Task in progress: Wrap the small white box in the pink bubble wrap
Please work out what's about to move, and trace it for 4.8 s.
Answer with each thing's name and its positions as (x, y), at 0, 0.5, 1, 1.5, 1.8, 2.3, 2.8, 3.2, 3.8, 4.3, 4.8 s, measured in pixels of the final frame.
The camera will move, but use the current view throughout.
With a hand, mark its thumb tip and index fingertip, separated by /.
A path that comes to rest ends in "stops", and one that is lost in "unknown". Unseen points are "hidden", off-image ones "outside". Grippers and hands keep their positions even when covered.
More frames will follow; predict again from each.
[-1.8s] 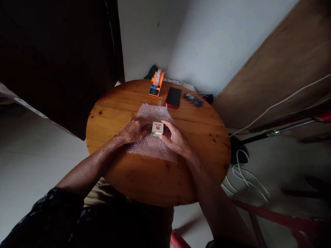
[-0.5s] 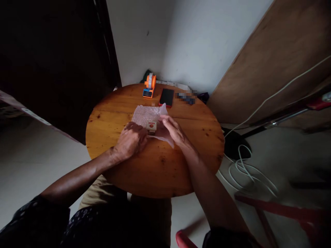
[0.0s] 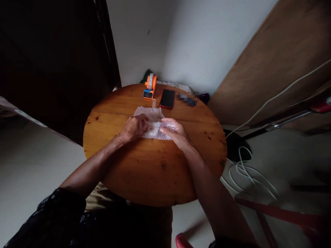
small white box with red logo: (153, 130) (152, 130) (151, 133) (152, 133) (152, 132) (152, 133) (151, 134) (150, 134) (147, 133) stops
left hand: (147, 125)/(148, 121) (158, 127)/(147, 127) (155, 131)/(147, 127) (154, 129)/(149, 126) (154, 130)/(149, 126) (152, 130)/(149, 126) (151, 128)/(150, 126) (152, 128)/(150, 126) (136, 126)/(140, 123) (135, 131)/(131, 131) (143, 130)/(138, 129)
right hand: (160, 128)/(160, 120) (159, 126)/(161, 127) (160, 130)/(164, 133) (161, 130)/(167, 133) (162, 129)/(168, 132) (162, 130)/(160, 129) (154, 133)/(152, 131) (150, 137)/(148, 133) (146, 139)/(143, 131) stops

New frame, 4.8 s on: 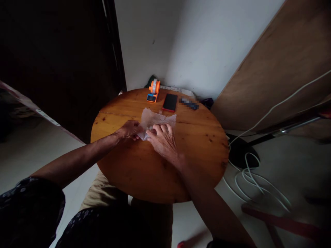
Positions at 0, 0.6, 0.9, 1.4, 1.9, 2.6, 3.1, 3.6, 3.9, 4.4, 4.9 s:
pink bubble wrap sheet: (155, 124) (159, 125) (159, 126) (162, 129) (162, 128) (159, 128) (160, 128) (155, 126) stops
left hand: (146, 131)/(141, 130) (152, 131)/(150, 131) (151, 134)/(154, 134) (152, 135)/(155, 133) (153, 135)/(156, 133) (154, 136)/(155, 135) (154, 136)/(156, 135) (154, 137)/(157, 136) (154, 136)/(156, 135) (155, 132)/(151, 133) (154, 135)/(152, 134)
right hand: (148, 138)/(147, 133) (152, 139)/(150, 124) (154, 139)/(152, 124) (173, 126)/(173, 123) (170, 132)/(175, 127) (166, 133)/(168, 127) (164, 132)/(168, 136) (155, 128)/(158, 132) (155, 131)/(154, 133) (154, 138)/(152, 135) (163, 128)/(159, 126)

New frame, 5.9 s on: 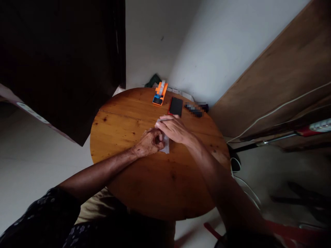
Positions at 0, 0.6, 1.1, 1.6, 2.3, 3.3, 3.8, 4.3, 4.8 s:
small white box with red logo: (163, 143) (163, 144) (164, 143) (164, 143) (164, 143) (162, 149) (161, 149) (163, 149) (159, 153)
pink bubble wrap sheet: (163, 136) (164, 135) (164, 135) (164, 133) (165, 132) (162, 148) stops
left hand: (162, 143)/(160, 142) (162, 143)/(161, 141) (163, 144)/(166, 139) (163, 144)/(167, 138) (162, 144)/(165, 138) (154, 146)/(159, 143) (154, 153)/(161, 143) (161, 150)/(161, 142) (163, 148)/(164, 142)
right hand: (160, 125)/(156, 128) (173, 127)/(167, 128) (172, 127)/(171, 123) (163, 128)/(166, 128) unknown

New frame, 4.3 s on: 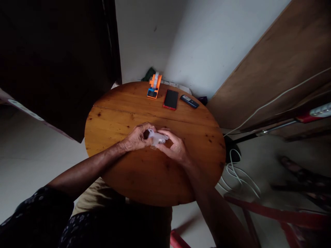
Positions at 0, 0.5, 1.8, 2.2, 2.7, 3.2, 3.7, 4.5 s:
left hand: (154, 140)/(155, 133) (156, 138)/(158, 133) (158, 135)/(158, 129) (159, 133)/(157, 129) (158, 130)/(157, 129) (159, 132)/(158, 123) (158, 132)/(158, 124) (157, 127)/(155, 124)
right hand: (156, 144)/(156, 132) (156, 140)/(156, 131) (159, 121)/(164, 131) (163, 122)/(163, 132) (157, 133)/(154, 129) (156, 125)/(156, 129) (159, 123)/(157, 127) (161, 131)/(154, 132)

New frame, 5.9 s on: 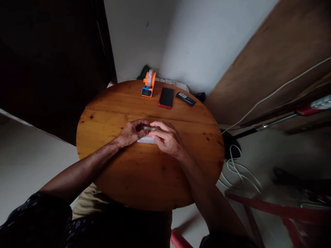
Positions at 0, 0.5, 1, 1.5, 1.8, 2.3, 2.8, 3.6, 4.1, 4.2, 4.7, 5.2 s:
left hand: (151, 131)/(150, 125) (145, 125)/(144, 120) (137, 122)/(141, 119) (135, 121)/(139, 118) (140, 123)/(141, 119) (148, 132)/(150, 122) (150, 131)/(151, 126) (149, 128)/(150, 126) (150, 130)/(151, 126) (150, 130)/(151, 125) (147, 128)/(148, 122) (149, 130)/(149, 124)
right hand: (156, 134)/(148, 136) (167, 122)/(164, 123) (161, 120)/(159, 112) outside/(38, 242) (167, 128)/(165, 126) (152, 126)/(151, 126) (152, 129)/(149, 131) (151, 137)/(146, 135) (151, 138)/(149, 122) (150, 139)/(148, 124) (151, 137)/(149, 124) (153, 127)/(150, 129)

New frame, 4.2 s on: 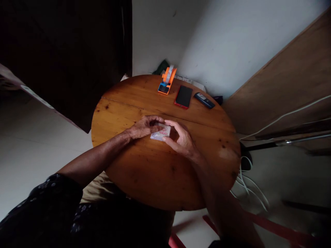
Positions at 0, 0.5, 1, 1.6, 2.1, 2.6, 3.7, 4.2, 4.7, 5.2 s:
small white box with red logo: (161, 132) (161, 132) (161, 133) (160, 133) (161, 132) (161, 134) (168, 141) (159, 147) (156, 147) (159, 144)
pink bubble wrap sheet: (160, 132) (160, 133) (160, 134) (159, 134) (160, 133) (161, 135) (168, 136) (165, 138) (164, 135) (163, 136)
left hand: (164, 129)/(165, 123) (161, 125)/(162, 120) (163, 128)/(163, 122) (163, 127)/(163, 124) (151, 117)/(152, 114) (159, 127)/(162, 122) (164, 150)/(174, 120) (164, 137)/(169, 129) (163, 135)/(168, 128) (163, 133)/(171, 124)
right hand: (163, 137)/(163, 122) (165, 135)/(164, 123) (169, 126)/(164, 127) (165, 135)/(160, 133) (174, 128)/(172, 121) (166, 131)/(166, 127) (187, 117)/(183, 119) (191, 115)/(186, 117) (175, 124)/(179, 114) (162, 129)/(166, 127)

